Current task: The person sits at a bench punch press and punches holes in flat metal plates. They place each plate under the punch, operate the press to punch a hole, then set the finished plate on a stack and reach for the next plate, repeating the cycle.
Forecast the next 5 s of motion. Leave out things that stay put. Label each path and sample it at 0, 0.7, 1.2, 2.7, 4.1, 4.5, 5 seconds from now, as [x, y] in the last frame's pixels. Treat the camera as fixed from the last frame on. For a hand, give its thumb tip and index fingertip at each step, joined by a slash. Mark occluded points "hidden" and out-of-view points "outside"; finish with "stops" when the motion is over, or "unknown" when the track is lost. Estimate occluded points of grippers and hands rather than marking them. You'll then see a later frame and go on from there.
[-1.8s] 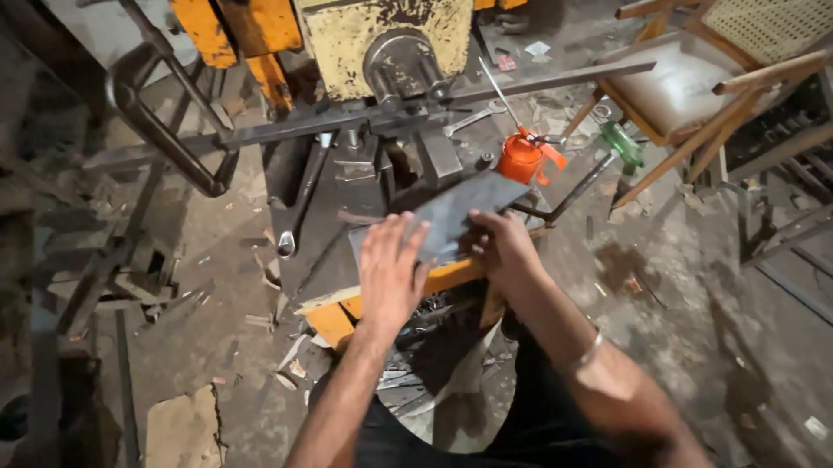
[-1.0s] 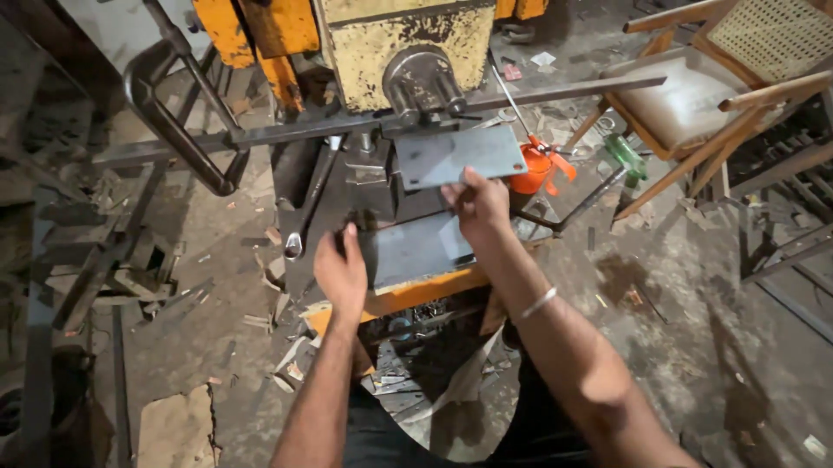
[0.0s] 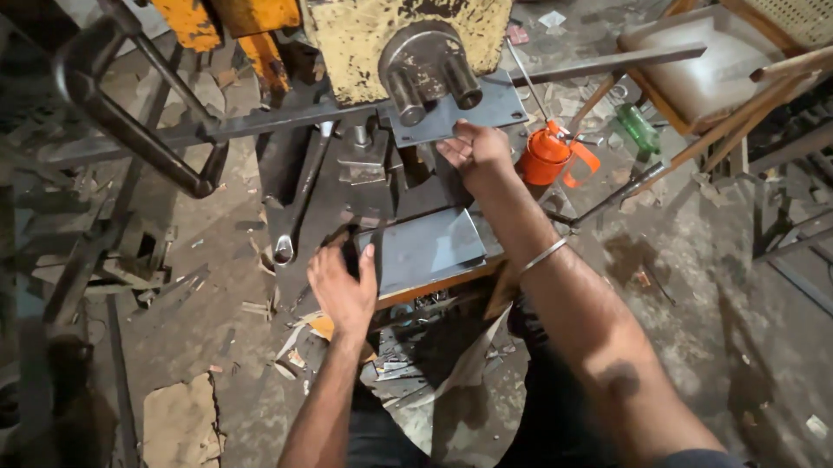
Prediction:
gray rectangular metal plate: [458, 112] [457, 112] [459, 112] [495, 239] [453, 113] [463, 117] [458, 112]
left hand: [369, 248]/[345, 237] [363, 248]/[341, 239] [367, 248]/[344, 240] [445, 277]/[460, 271] [362, 237]/[331, 219] [359, 244]/[332, 231] [357, 239]/[332, 227]
right hand: [464, 122]/[459, 127] [465, 119]/[459, 124] [467, 118]/[460, 123] [506, 263]/[506, 248] [456, 112]/[455, 117] [457, 125]/[458, 129] [454, 117]/[455, 122]

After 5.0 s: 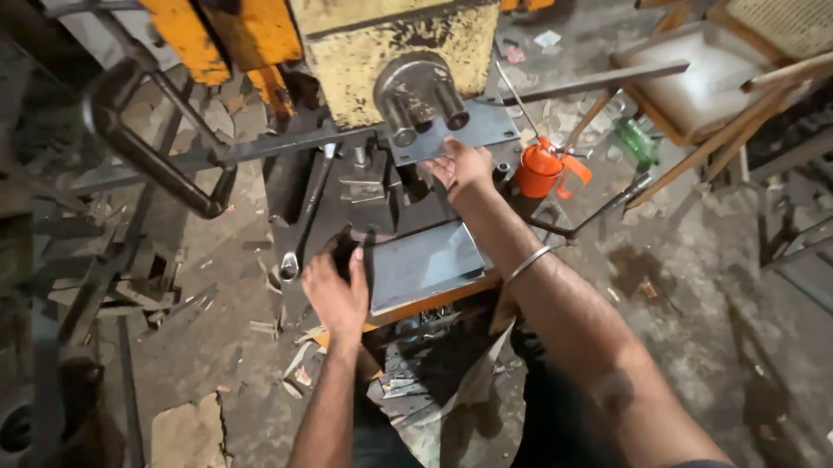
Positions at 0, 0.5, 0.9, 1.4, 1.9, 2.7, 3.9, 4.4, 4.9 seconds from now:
gray rectangular metal plate: [453, 133] [453, 129] [450, 126] [454, 151] [404, 355] [321, 289] [314, 276] [307, 274] [307, 274]
gray rectangular metal plate: [424, 265] [424, 265] [424, 265] [424, 265] [424, 265] [424, 265] [413, 275] [451, 271] [473, 177]
left hand: [357, 251]/[333, 241] [356, 250]/[331, 239] [354, 247]/[330, 246] [349, 252]/[330, 250] [367, 377]/[382, 374] [314, 303]/[282, 300] [321, 351]/[283, 291] [374, 364]/[349, 336] [350, 279]/[337, 264]
right hand: [449, 136]/[450, 142] [449, 133]/[448, 141] [448, 130]/[446, 140] [463, 169]/[458, 171] [418, 345]/[403, 335] [427, 335]/[429, 312] [414, 313]/[397, 258] [452, 269]/[438, 257] [480, 183]/[478, 177]

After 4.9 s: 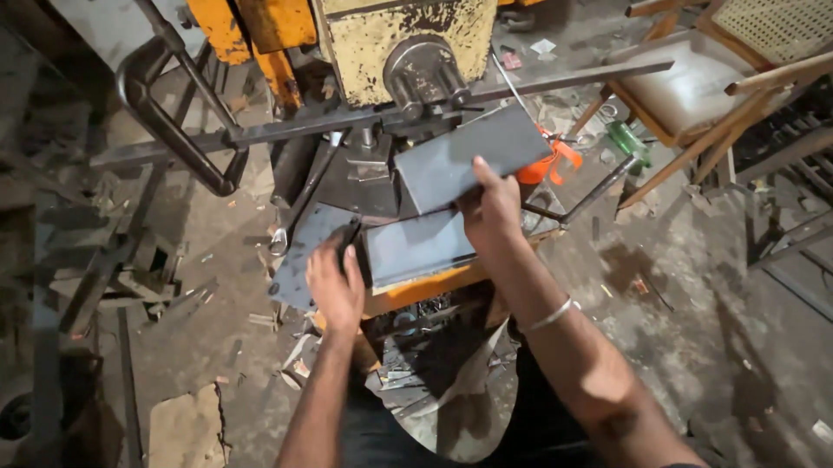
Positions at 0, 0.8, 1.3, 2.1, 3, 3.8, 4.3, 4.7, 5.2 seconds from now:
gray rectangular metal plate: [471, 159] [458, 116] [456, 118] [452, 117] [454, 119] [454, 119] [460, 148] [471, 238] [494, 180]
left hand: [353, 251]/[341, 237] [359, 238]/[340, 225] [358, 236]/[342, 227] [361, 235]/[343, 234] [355, 237]/[339, 228] [357, 237]/[341, 228] [356, 246]/[345, 237] [432, 261]/[441, 260] [413, 241]/[395, 215]
right hand: [477, 163]/[475, 158] [458, 118]/[456, 117] [453, 118]/[458, 116] [446, 116]/[452, 113] [447, 117]/[448, 113] [454, 118]/[451, 118] [464, 157]/[464, 163] [501, 257]/[492, 259] [495, 191]/[496, 183]

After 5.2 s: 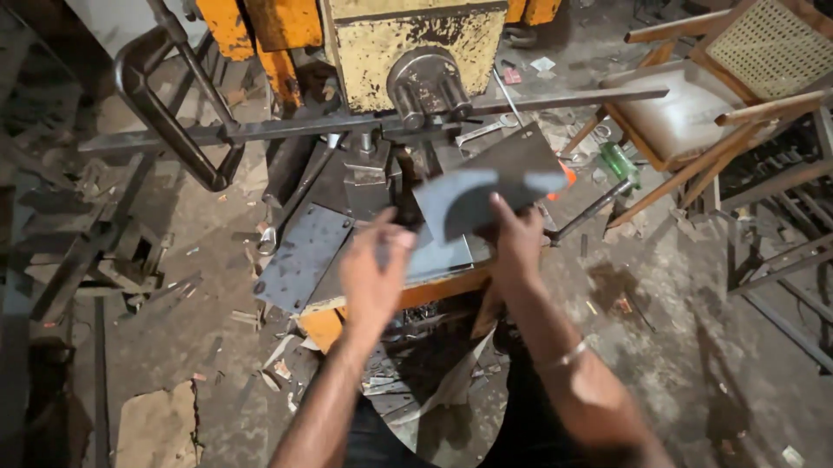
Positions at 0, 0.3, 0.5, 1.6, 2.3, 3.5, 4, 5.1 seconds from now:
gray rectangular metal plate: [489, 183] [459, 140] [457, 133] [457, 123] [461, 131] [458, 140] [434, 233] [453, 138]
left hand: [406, 239]/[390, 212] [373, 232]/[343, 209] [376, 230]/[345, 206] [376, 227]/[347, 209] [362, 238]/[339, 220] [374, 238]/[358, 218] [412, 246]/[409, 241] [357, 237]/[336, 219]
right hand: [490, 194]/[491, 187] [468, 147]/[468, 145] [463, 137]/[462, 137] [461, 121]/[457, 129] [461, 135]/[458, 138] [465, 148]/[463, 154] [489, 253]/[474, 269] [460, 146]/[461, 151]

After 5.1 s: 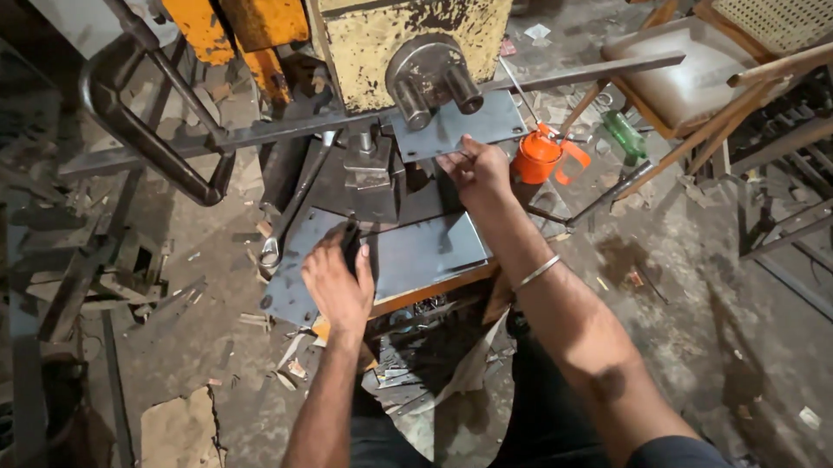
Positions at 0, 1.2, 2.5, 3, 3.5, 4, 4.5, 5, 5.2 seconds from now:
gray rectangular metal plate: [458, 129] [456, 120] [458, 116] [466, 169] [453, 267] [469, 147] [453, 118] stops
left hand: [365, 247]/[340, 229] [362, 245]/[339, 233] [361, 244]/[343, 237] [363, 249]/[369, 253] [426, 278]/[427, 284] [346, 243]/[318, 225] [358, 244]/[327, 222] [360, 243]/[330, 221] [360, 249]/[332, 228]
right hand: [466, 137]/[467, 143] [461, 130]/[455, 132] [464, 123]/[457, 126] [475, 180]/[476, 187] [488, 294]/[475, 264] [472, 150]/[474, 146] [451, 116]/[455, 127] stops

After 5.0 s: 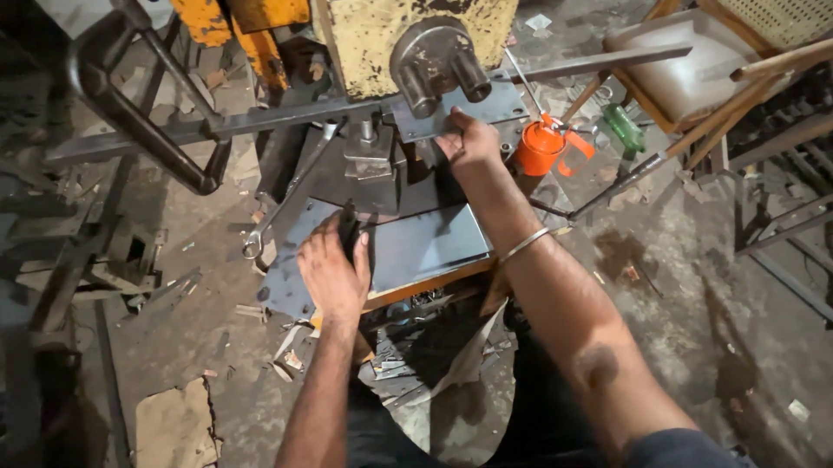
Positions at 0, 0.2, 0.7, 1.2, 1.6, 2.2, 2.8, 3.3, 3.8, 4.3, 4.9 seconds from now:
gray rectangular metal plate: [458, 110] [461, 113] [460, 109] [467, 108] [463, 108] [445, 284] [295, 252] [305, 263] stops
gray rectangular metal plate: [428, 247] [428, 247] [428, 247] [428, 247] [428, 247] [428, 247] [428, 247] [414, 300] [424, 315] [482, 191] [466, 115]
left hand: [366, 235]/[335, 214] [366, 241]/[338, 220] [367, 238]/[343, 219] [368, 241]/[345, 228] [363, 239]/[341, 223] [357, 355]/[362, 334] [262, 285]/[266, 298] [291, 331]/[286, 346] [429, 352]/[432, 358] [366, 293]/[359, 301] [374, 249]/[347, 229]
right hand: [456, 106]/[455, 115] [457, 112]/[456, 118] [458, 106]/[460, 115] [463, 107]/[459, 113] [460, 111]/[457, 122] [462, 294]/[462, 293] [399, 334]/[397, 325] [426, 299]/[403, 237] [429, 305]/[425, 239] [486, 177]/[482, 169] [466, 115]/[465, 120]

